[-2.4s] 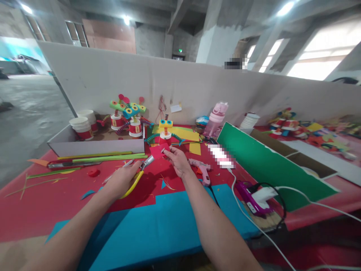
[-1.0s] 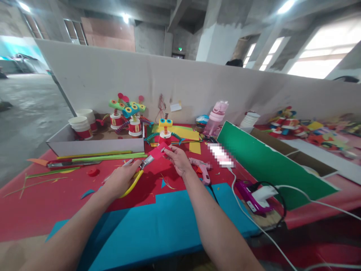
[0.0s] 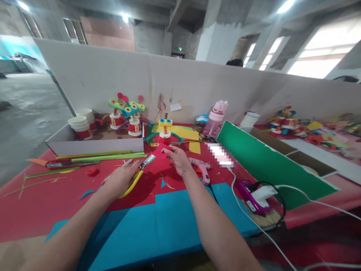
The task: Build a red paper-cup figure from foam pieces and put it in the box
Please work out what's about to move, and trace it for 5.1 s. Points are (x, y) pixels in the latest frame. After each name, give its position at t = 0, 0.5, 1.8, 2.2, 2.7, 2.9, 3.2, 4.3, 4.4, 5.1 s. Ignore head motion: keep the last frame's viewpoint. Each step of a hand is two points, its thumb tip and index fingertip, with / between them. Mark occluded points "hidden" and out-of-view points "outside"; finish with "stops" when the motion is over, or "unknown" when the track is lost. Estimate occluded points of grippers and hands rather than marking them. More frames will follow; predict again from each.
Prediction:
red foam sheet piece: (160, 151) (161, 152) (163, 154) (163, 154) (165, 155) stops

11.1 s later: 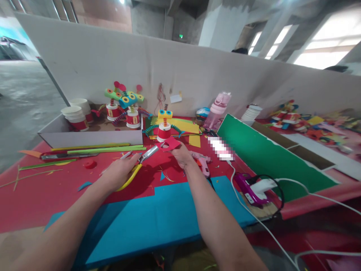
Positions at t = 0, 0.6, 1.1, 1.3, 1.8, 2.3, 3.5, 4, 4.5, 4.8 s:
scissors with yellow and red handles: (139, 162) (139, 161) (139, 162) (139, 162) (139, 162) (139, 162) (139, 162) (139, 163) (118, 142) (123, 151)
red foam sheet piece: (170, 144) (170, 143) (171, 143) (171, 144) (170, 143) (170, 144) (169, 145) (169, 145) (141, 122) (146, 132)
left hand: (136, 165)/(139, 161) (135, 165)/(139, 159) (136, 165)/(139, 160) (135, 165)/(139, 159) (135, 165)/(139, 160) (135, 165)/(139, 159) (135, 165)/(139, 160) (136, 166)/(139, 161) (112, 148)/(119, 133) (119, 153)/(127, 144)
right hand: (162, 147)/(161, 142) (163, 145)/(161, 141) (163, 145)/(161, 142) (162, 146)/(160, 143) (163, 146)/(160, 143) (163, 146)/(161, 142) (162, 148)/(160, 144) (162, 149)/(160, 144) (170, 137)/(171, 134) (172, 135)/(172, 131)

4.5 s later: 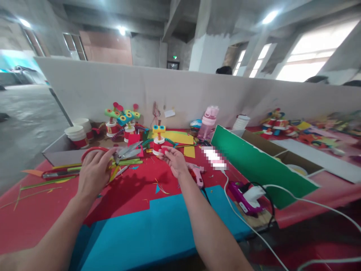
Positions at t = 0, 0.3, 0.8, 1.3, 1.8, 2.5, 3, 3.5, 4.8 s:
scissors with yellow and red handles: (115, 158) (120, 166) (132, 177) (125, 172) (123, 153) (137, 167) (140, 170) stops
red foam sheet piece: (134, 141) (138, 150) (144, 165) (150, 180) stops
left hand: (110, 164)/(116, 150) (116, 169)/(124, 159) (125, 176)/(137, 169) (120, 170)/(133, 164) (122, 159)/(126, 148) (134, 171)/(138, 160) (135, 173)/(140, 162) (134, 174)/(140, 165) (136, 175)/(140, 169)
right hand: (163, 151)/(164, 147) (165, 149)/(165, 145) (168, 147)/(169, 146) (165, 150)/(166, 149) (165, 148)/(166, 149) (161, 150)/(162, 151) (158, 151)/(158, 152) (156, 153)/(155, 153) (155, 155)/(154, 156)

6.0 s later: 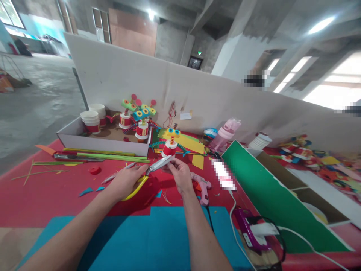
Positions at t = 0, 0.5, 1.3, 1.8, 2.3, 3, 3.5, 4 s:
scissors with yellow and red handles: (146, 173) (146, 174) (139, 167) (127, 173) (125, 174) (123, 177) (127, 176) (120, 172)
small red foam cutout: (170, 162) (170, 162) (171, 158) (176, 157) (180, 157) (168, 161) stops
left hand: (141, 176)/(147, 171) (140, 177)/(146, 173) (134, 170)/(140, 163) (124, 175)/(130, 171) (119, 171)/(125, 165) (166, 158)/(162, 162) (129, 168)/(133, 165) (109, 171)/(120, 162)
right hand: (167, 162)/(165, 161) (167, 162)/(165, 161) (176, 156)/(173, 155) (181, 155)/(180, 154) (181, 156)/(182, 157) (179, 156)/(172, 158) (170, 160)/(168, 160) (170, 160)/(169, 160)

